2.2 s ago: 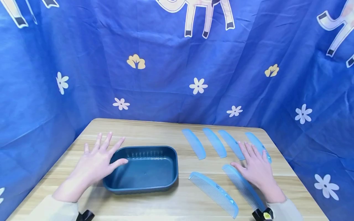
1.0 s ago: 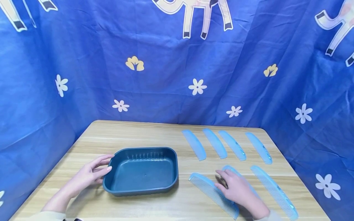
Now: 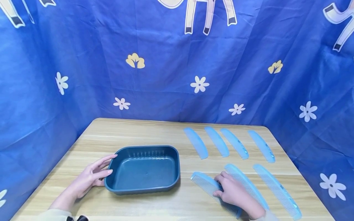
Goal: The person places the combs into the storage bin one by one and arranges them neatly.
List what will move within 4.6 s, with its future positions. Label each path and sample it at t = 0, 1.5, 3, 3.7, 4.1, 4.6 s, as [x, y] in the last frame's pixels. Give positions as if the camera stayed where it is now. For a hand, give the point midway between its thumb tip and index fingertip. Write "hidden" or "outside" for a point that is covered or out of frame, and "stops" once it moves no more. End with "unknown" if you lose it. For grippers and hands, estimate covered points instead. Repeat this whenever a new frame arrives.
light blue comb: [215, 192] [213, 183] [187, 153] [167, 147] [156, 155] [147, 168]
right hand: [204, 189] [202, 172] [178, 144] [158, 138] [147, 146] [137, 162]

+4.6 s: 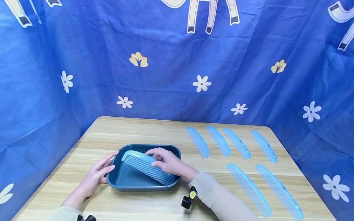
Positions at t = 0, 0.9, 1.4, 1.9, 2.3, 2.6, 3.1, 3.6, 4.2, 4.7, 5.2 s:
light blue comb: [148, 166] [146, 179] stops
right hand: [139, 160] [137, 168] [143, 160] [159, 147] [171, 142] [179, 139] [187, 137] [190, 137] stops

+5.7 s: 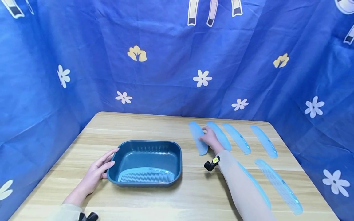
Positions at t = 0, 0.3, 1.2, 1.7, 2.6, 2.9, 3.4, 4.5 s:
light blue comb: [198, 138] [198, 137] [195, 136] [190, 134] [181, 134] [172, 136] [162, 142] [153, 156]
right hand: [191, 134] [191, 133] [189, 131] [184, 128] [174, 129] [165, 131] [154, 137] [143, 152]

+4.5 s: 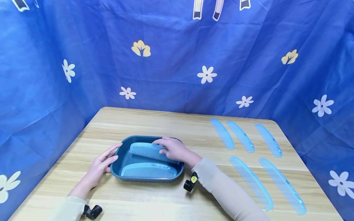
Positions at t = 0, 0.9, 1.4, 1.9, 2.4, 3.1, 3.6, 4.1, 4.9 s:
right hand: [146, 148] [147, 147] [152, 145] [162, 141] [171, 140] [187, 144] [200, 150] [211, 155] [231, 166]

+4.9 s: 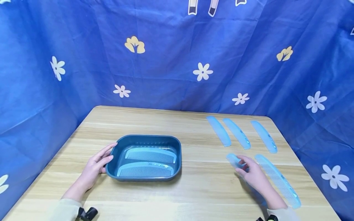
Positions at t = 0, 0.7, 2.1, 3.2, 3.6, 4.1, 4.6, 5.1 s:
light blue comb: [244, 173] [247, 177] [248, 177] [242, 172] [238, 168] [228, 167] [215, 165] [204, 165]
right hand: [228, 163] [239, 171] [237, 170] [234, 162] [229, 159] [221, 157] [207, 155] [195, 153]

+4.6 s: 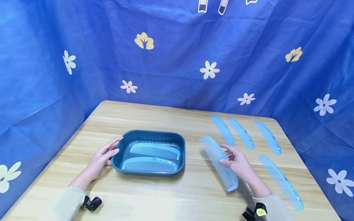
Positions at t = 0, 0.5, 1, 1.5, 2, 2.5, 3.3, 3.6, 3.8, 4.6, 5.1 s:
light blue comb: [220, 162] [209, 160] [198, 157] [188, 154] [179, 149] [165, 144] [156, 151] [152, 155] [149, 161] stops
right hand: [211, 154] [199, 151] [190, 149] [180, 146] [170, 141] [157, 136] [146, 146] [143, 150] [143, 153] [145, 153] [151, 148]

